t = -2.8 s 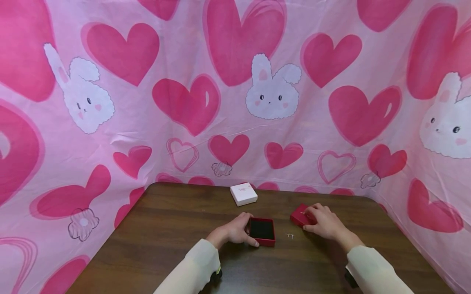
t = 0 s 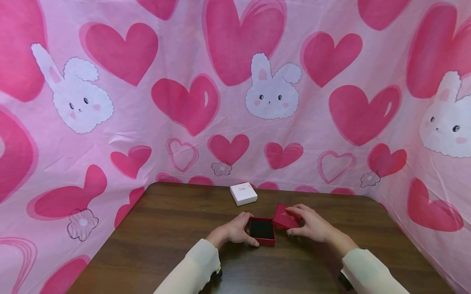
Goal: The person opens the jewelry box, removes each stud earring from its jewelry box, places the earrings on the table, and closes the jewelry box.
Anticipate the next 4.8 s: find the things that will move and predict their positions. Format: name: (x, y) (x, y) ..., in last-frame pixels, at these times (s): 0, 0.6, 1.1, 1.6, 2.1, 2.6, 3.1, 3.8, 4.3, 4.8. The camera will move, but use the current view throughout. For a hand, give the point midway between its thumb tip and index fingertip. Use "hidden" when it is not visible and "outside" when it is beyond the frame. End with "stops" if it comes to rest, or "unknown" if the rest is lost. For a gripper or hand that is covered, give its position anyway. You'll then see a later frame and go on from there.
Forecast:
red jewelry box lid: (287, 217) (284, 220) (280, 224) (275, 226) (270, 227) (267, 226) (264, 227) (262, 225) stops
right hand: (288, 222) (284, 226) (280, 229) (275, 231) (270, 232) (266, 232) (264, 232) stops

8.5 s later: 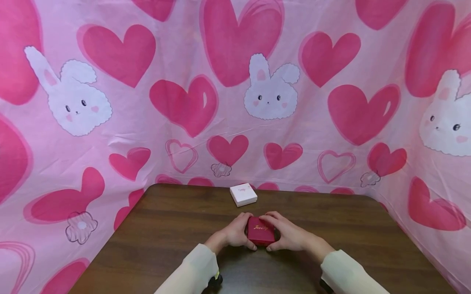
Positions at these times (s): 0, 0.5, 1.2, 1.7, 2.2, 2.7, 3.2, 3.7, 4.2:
red jewelry box lid: (261, 229) (261, 228) (265, 226) (269, 219) (277, 210) (291, 205) (308, 202) (317, 202) (320, 205)
left hand: (256, 235) (257, 234) (258, 230) (261, 221) (262, 229) (249, 217) (243, 205) (244, 198) (243, 196)
right hand: (263, 236) (263, 234) (267, 231) (272, 224) (280, 215) (296, 208) (313, 205) (323, 207) (327, 211)

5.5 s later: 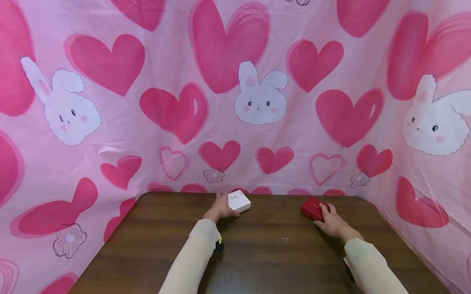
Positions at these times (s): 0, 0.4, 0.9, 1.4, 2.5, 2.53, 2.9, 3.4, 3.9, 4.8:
white jewelry box lid: (238, 201) (239, 202) (238, 203) (240, 206) (247, 218) (248, 218) (249, 223) (252, 229) (253, 234) (254, 240)
left hand: (233, 205) (234, 207) (234, 207) (236, 210) (243, 222) (243, 222) (245, 227) (248, 234) (250, 239) (250, 244)
right hand: (320, 215) (318, 215) (319, 213) (317, 212) (287, 217) (285, 217) (271, 221) (262, 230) (255, 236) (251, 244)

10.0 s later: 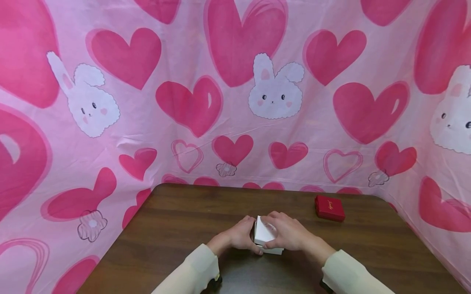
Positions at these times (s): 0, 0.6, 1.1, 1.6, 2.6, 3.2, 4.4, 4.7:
white jewelry box lid: (269, 230) (268, 231) (269, 231) (274, 233) (279, 234) (284, 234) (292, 227) (293, 227)
right hand: (261, 236) (261, 237) (263, 237) (268, 237) (272, 238) (277, 239) (287, 232) (289, 233)

